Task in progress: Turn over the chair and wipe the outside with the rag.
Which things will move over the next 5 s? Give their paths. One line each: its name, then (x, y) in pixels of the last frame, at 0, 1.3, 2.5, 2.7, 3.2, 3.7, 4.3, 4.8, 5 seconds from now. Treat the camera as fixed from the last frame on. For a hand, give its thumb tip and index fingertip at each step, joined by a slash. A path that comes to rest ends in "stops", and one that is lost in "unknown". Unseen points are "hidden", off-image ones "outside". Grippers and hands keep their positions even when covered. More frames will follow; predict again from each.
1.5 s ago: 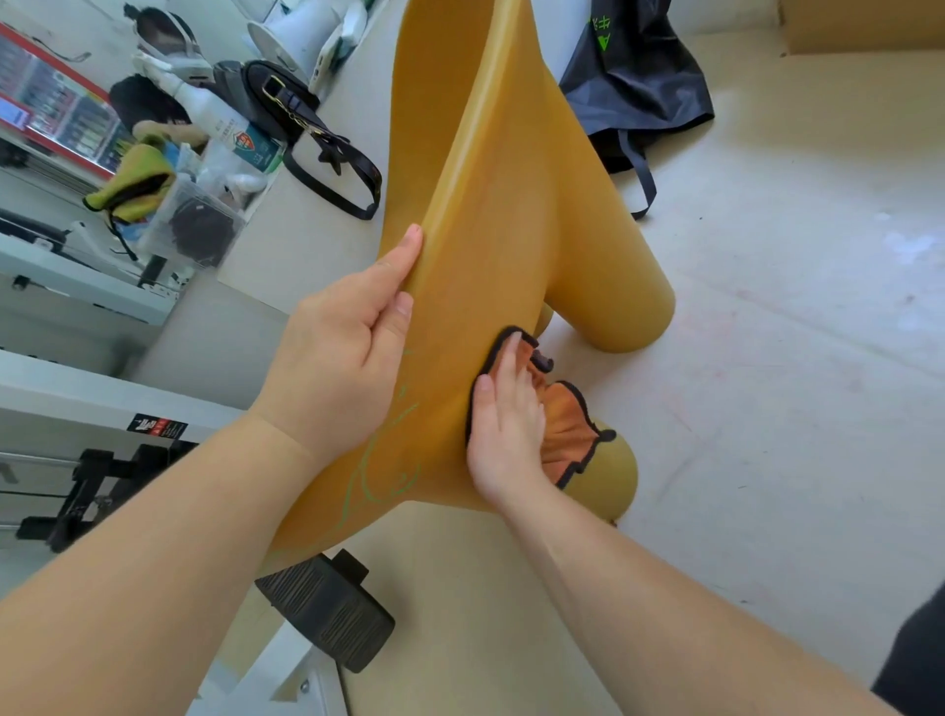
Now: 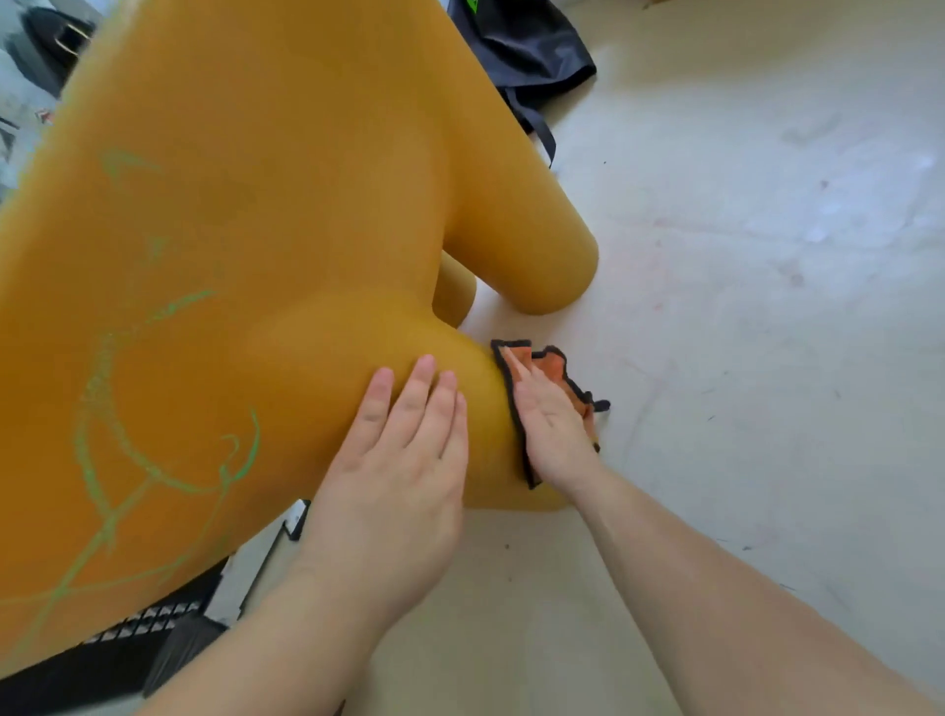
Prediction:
yellow plastic chair: (310, 251) (273, 341) (244, 385) (248, 403) (248, 428) (288, 394) (264, 357) (104, 396) (47, 453)
orange and gray rag: (554, 396) (498, 417) (461, 522) (504, 544) (498, 515) (554, 477) (516, 432) (266, 489) (319, 394)
left hand: (440, 465)/(436, 397) (349, 585)/(363, 496) (330, 608)/(343, 511) (327, 610)/(344, 509) (335, 604)/(343, 506) (393, 538)/(404, 454) (328, 560)/(367, 481) outside outside
right hand: (528, 373)/(505, 344) (435, 397)/(435, 335) (370, 541)/(403, 471) (403, 569)/(461, 501) (405, 552)/(441, 470) (456, 485)/(518, 417) (422, 445)/(468, 358) (156, 580)/(162, 428) (143, 438)/(132, 276)

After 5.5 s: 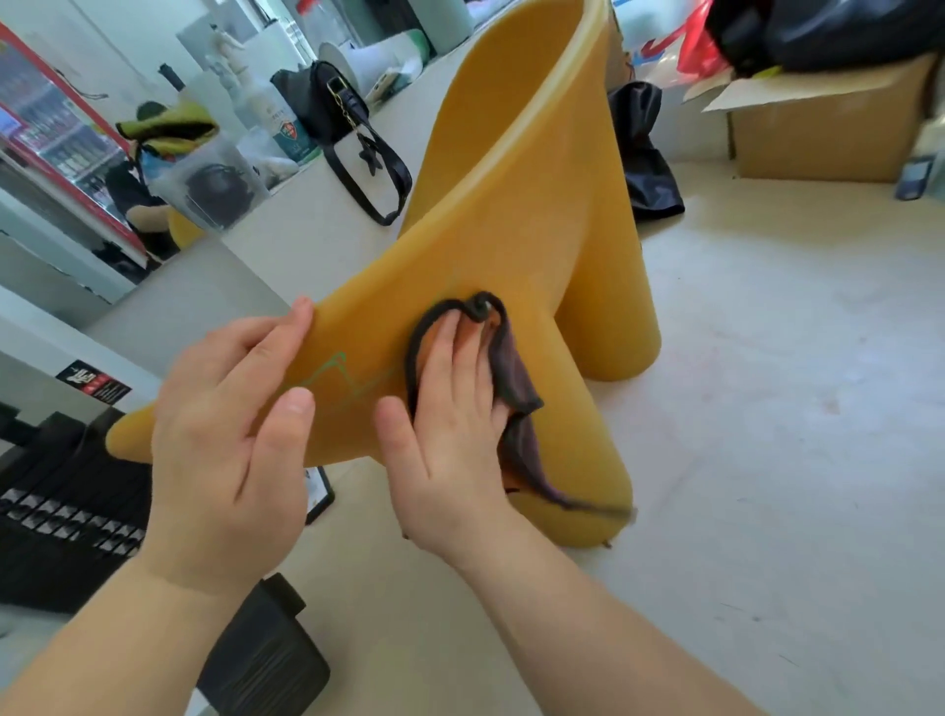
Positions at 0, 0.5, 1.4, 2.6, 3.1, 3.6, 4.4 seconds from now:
yellow plastic chair: (495, 266) (503, 261) (536, 253) (632, 234) (620, 233) (622, 239) (633, 268)
orange and gray rag: (495, 391) (489, 413) (628, 297) (669, 355) (647, 408) (669, 394) (624, 443)
left hand: (287, 378)/(300, 304) (277, 353)/(320, 298) (386, 323)/(421, 229) (529, 266)/(529, 201) (542, 258)/(543, 199) (526, 258)/(539, 195) (438, 321)/(483, 258)
right hand: (390, 388)/(459, 308) (360, 431)/(428, 342) (569, 211)/(582, 181) (624, 315)/(648, 259) (556, 394)/(602, 301) (535, 374)/(609, 281) (503, 399)/(587, 284)

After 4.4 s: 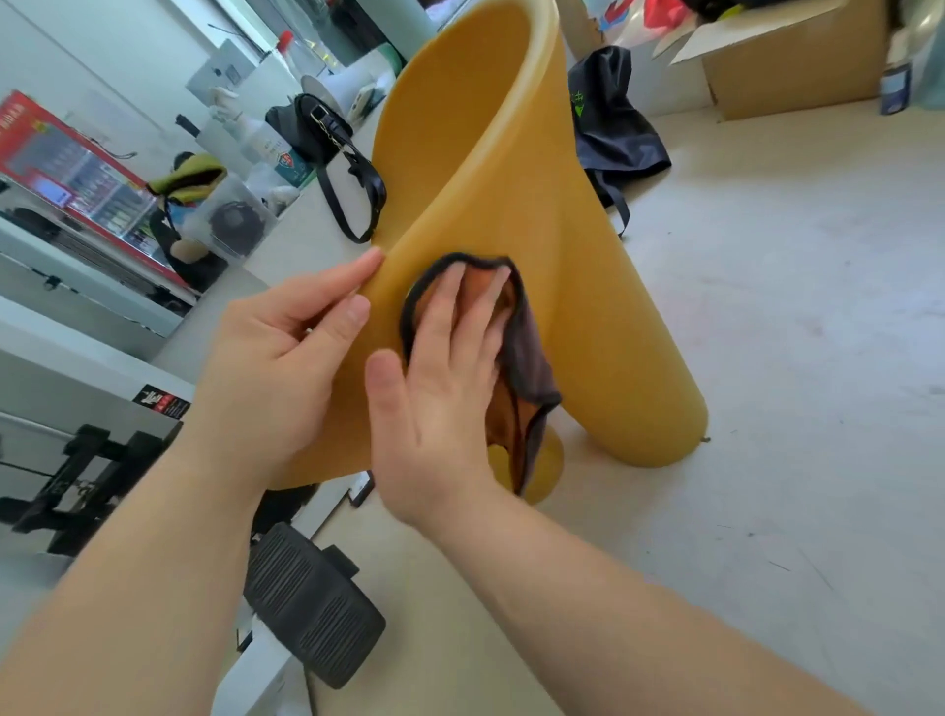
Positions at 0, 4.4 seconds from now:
yellow plastic chair: (495, 236) (603, 227)
orange and gray rag: (499, 362) (614, 365)
left hand: (361, 296)/(382, 248) (623, 137)/(608, 25)
right hand: (390, 336)/(469, 253) (508, 391)/(582, 309)

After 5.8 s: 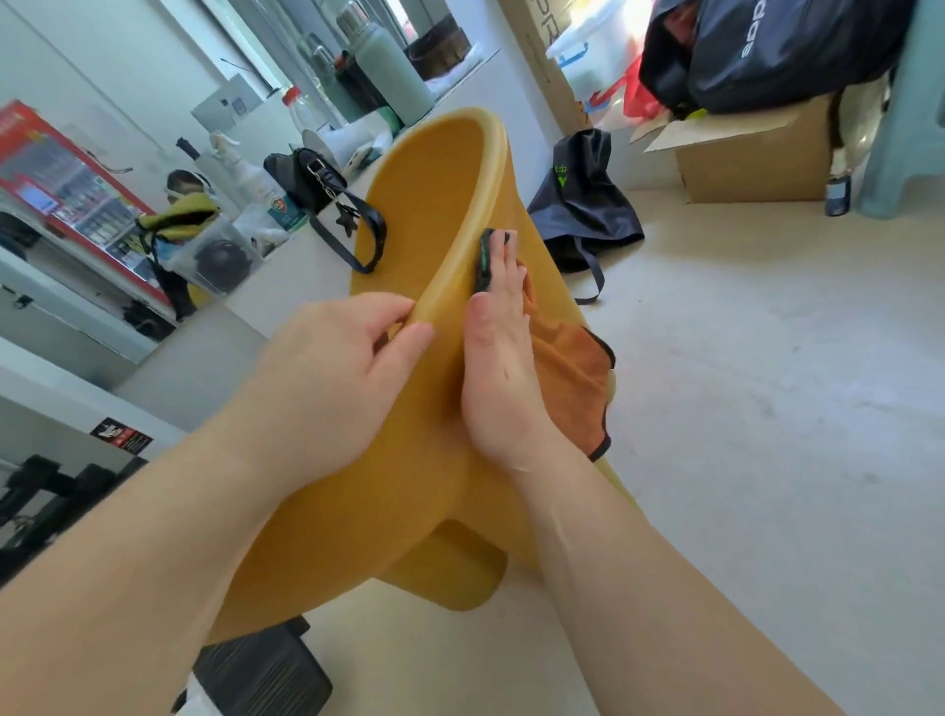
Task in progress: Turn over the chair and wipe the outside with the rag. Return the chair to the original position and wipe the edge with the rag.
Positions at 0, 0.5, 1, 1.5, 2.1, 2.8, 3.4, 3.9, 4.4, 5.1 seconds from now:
yellow plastic chair: (443, 362) (413, 374) (383, 379) (387, 424) (402, 440) (452, 469) (481, 454) (440, 400) (407, 394) (400, 375)
orange and gray rag: (558, 362) (519, 337) (449, 392) (507, 311) (560, 308) (764, 144) (839, 113) (605, 100) (486, 127) (437, 153)
left hand: (434, 313)/(430, 343) (277, 500)/(321, 445) (259, 526)/(315, 503) (344, 537)/(404, 448) (510, 256)/(546, 197) (547, 191)/(550, 173) (511, 156)/(514, 159) (446, 192)/(451, 163) (370, 199)/(378, 191) (336, 234)/(326, 218)
right hand: (482, 286)/(500, 234) (473, 247)/(508, 227) (401, 303)/(473, 288) (466, 312)/(516, 281) (489, 355)/(563, 271) (717, 122)/(691, 129) (604, 185)/(623, 169) (550, 142)/(549, 139) (442, 202)/(449, 153) (404, 215)/(393, 184)

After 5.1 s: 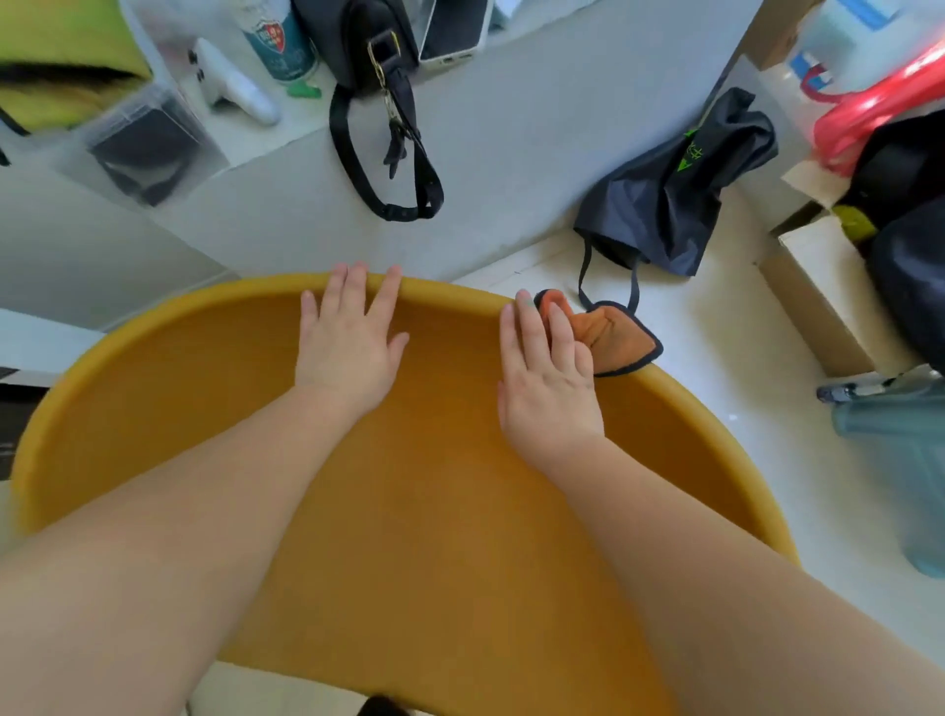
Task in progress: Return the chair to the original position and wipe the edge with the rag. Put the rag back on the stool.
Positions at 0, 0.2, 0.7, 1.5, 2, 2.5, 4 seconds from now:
yellow plastic chair: (413, 495) (415, 479) (391, 450) (368, 386) (363, 348) stops
orange and gray rag: (605, 334) (579, 292) (520, 242) (418, 130) (287, 333) (124, 473) outside
left hand: (401, 326)/(389, 267) (370, 295)/(365, 246) (321, 265)/(337, 221) (298, 263)/(228, 173) (289, 313)/(287, 279) (11, 388)/outside outside
right hand: (511, 385)/(518, 311) (495, 344)/(491, 273) (444, 294)/(435, 229) (397, 198)/(361, 164) (280, 251)/(229, 245) (313, 514)/(295, 530) outside

